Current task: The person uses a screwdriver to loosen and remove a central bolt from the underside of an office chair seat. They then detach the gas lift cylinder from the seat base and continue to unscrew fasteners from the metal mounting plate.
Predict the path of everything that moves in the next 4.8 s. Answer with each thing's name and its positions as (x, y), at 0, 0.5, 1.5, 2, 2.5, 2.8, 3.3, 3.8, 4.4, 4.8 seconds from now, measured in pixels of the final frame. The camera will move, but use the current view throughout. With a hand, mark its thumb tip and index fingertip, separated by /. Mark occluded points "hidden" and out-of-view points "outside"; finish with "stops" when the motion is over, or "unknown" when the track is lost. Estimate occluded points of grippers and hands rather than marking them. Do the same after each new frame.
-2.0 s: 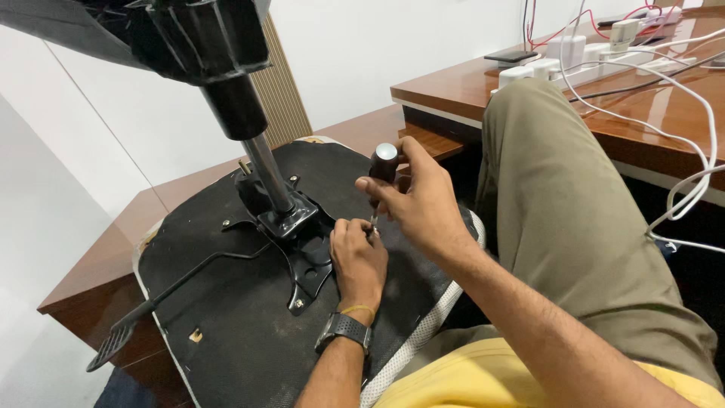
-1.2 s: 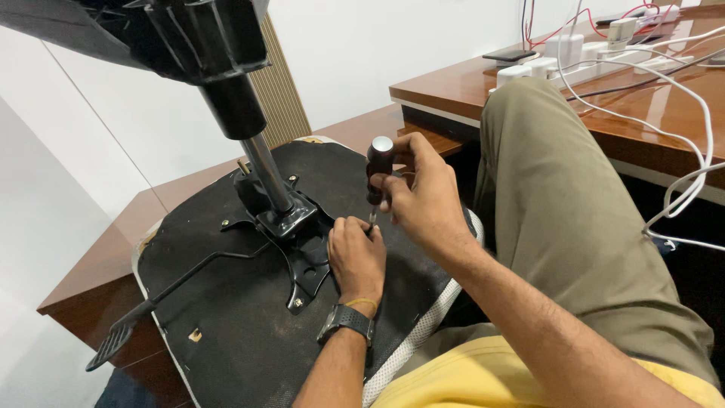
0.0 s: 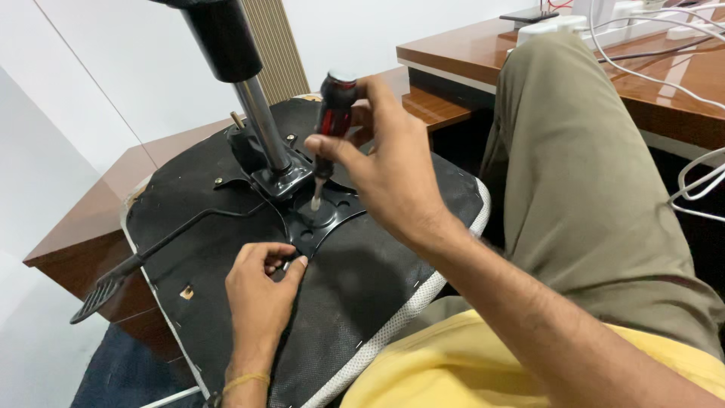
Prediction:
red and black screwdriver with silver cap: (330, 136) (279, 200) (254, 210) (276, 214) (269, 203) (273, 197) (266, 202) (259, 200) (270, 202) (271, 201)
left hand: (303, 259)/(289, 251) (294, 278)/(282, 271) (293, 276)/(279, 273) (296, 269)/(287, 272) (296, 271)/(287, 268) (298, 271)/(285, 275) (298, 272)/(287, 279) (294, 273)/(286, 276) (291, 276)/(285, 278) (293, 271)/(287, 271)
right hand: (313, 141)/(338, 104) (265, 204)/(282, 166) (254, 224)/(260, 185) (254, 227)/(263, 195) (260, 219)/(266, 192) (275, 207)/(273, 176) (255, 212)/(262, 181) (261, 209)/(260, 177) (271, 217)/(267, 185) (272, 206)/(268, 176)

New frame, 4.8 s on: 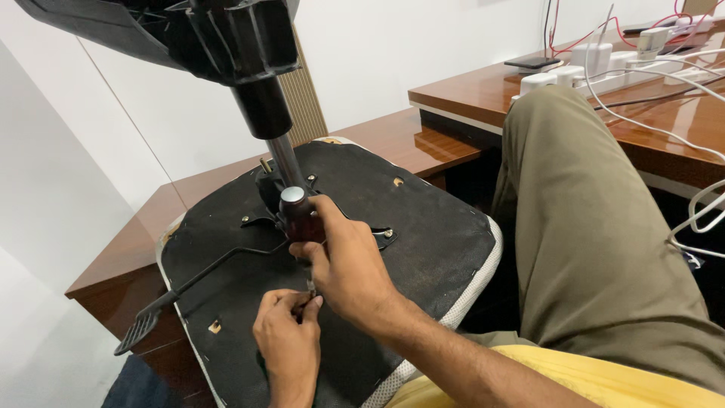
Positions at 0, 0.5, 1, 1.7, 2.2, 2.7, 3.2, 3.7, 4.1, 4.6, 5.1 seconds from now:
red and black screwdriver with silver cap: (301, 233) (307, 232) (312, 230) (293, 243) (303, 237) (301, 237) (295, 246) (292, 250) (292, 243) (292, 243) (290, 250)
right hand: (302, 238)/(299, 211) (304, 237)/(300, 218) (299, 240)/(311, 218) (285, 256)/(287, 235) (296, 250)/(296, 229) (290, 247)/(301, 219) (285, 258)/(289, 225) (282, 266)/(287, 239) (281, 256)/(290, 227) (279, 257)/(286, 231) (277, 263)/(287, 224)

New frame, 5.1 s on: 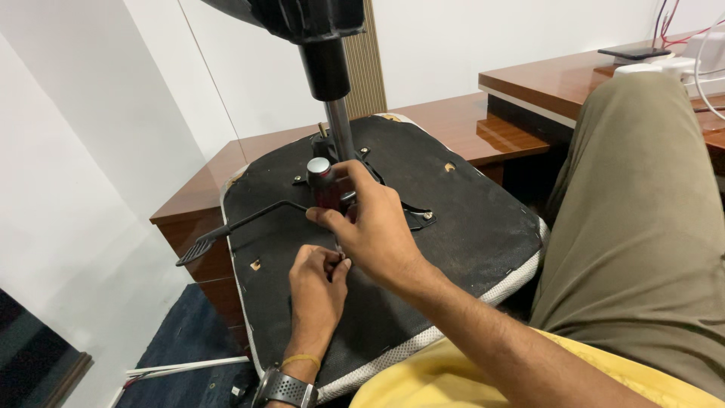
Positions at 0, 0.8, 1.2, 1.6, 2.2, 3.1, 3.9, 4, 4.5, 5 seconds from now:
red and black screwdriver with silver cap: (328, 203) (336, 202) (319, 204) (320, 202) (327, 204) (355, 208) (320, 224) (323, 220) (333, 210) (331, 206)
left hand: (346, 261)/(338, 261) (321, 209)/(337, 156) (329, 175)/(323, 167) (295, 164)/(326, 155) (335, 169)/(315, 166) (346, 268)/(337, 259) (335, 258)/(335, 261) (334, 261)/(333, 263) (352, 263)/(338, 264) (353, 259)/(338, 265)
right hand: (316, 213)/(330, 179) (332, 213)/(330, 191) (342, 218)/(337, 180) (405, 199)/(398, 179) (331, 218)/(338, 201) (339, 202)/(344, 166) (305, 239)/(300, 189) (308, 232)/(310, 185) (315, 208)/(338, 166) (321, 200)/(332, 164)

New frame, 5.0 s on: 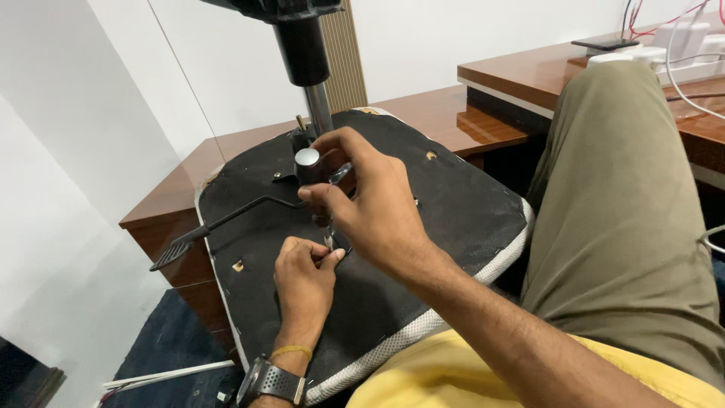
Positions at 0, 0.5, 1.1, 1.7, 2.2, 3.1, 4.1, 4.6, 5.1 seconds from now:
red and black screwdriver with silver cap: (317, 194) (319, 195) (315, 191) (315, 210) (319, 201) (323, 202) (319, 201) (320, 206) (324, 199)
left hand: (340, 250)/(325, 257) (340, 253)/(327, 253) (330, 255)/(326, 255) (329, 256)/(325, 258) (328, 255)/(324, 255) (328, 259)/(325, 253) (330, 259)/(325, 257) (321, 250)/(323, 246) (329, 250)/(323, 249)
right hand: (306, 187)/(316, 151) (321, 192)/(313, 148) (302, 196)/(282, 146) (290, 220)/(279, 173) (306, 216)/(310, 169) (303, 224)/(308, 176) (296, 213)/(309, 169) (304, 221)/(311, 166) (298, 209)/(299, 169)

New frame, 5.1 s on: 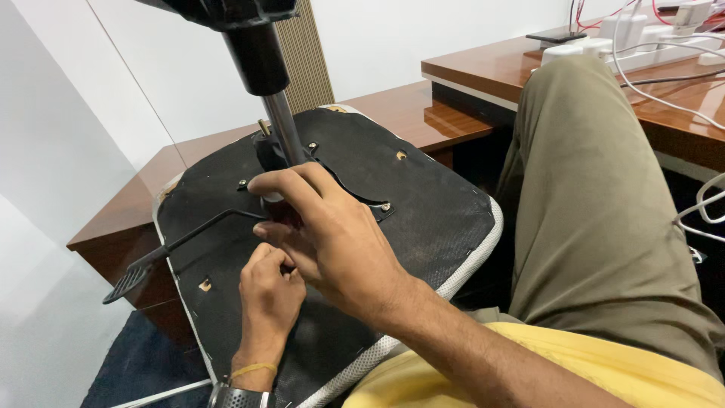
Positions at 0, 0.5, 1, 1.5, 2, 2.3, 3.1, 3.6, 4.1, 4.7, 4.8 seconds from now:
red and black screwdriver with silver cap: (283, 220) (289, 216) (258, 233) (285, 205) (279, 208) (278, 211) (277, 206) (286, 204) (282, 213) (300, 202) (290, 204)
left hand: (300, 266)/(293, 266) (303, 270)/(299, 261) (313, 261)/(297, 241) (312, 272)/(299, 269) stops
right hand: (256, 233)/(253, 191) (269, 234)/(267, 186) (261, 250)/(236, 197) (281, 214)/(263, 154) (270, 212)/(257, 155) (272, 219)/(253, 163) (258, 215)/(268, 173) (270, 219)/(273, 179) (264, 232)/(257, 200) (286, 209)/(284, 159) (269, 227)/(267, 166)

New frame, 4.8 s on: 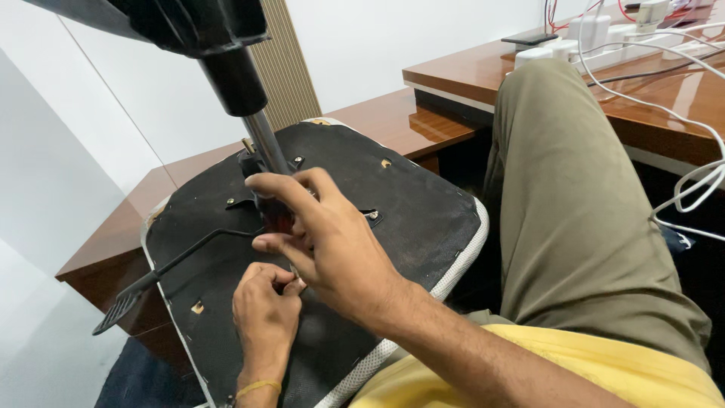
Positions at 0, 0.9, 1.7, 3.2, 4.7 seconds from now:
red and black screwdriver with silver cap: (279, 222) (279, 224) (265, 230) (271, 229) (277, 221)
right hand: (258, 246)/(253, 187) (259, 236)/(270, 192) (268, 236)/(254, 203) (256, 239)/(261, 195) (274, 226)/(263, 185)

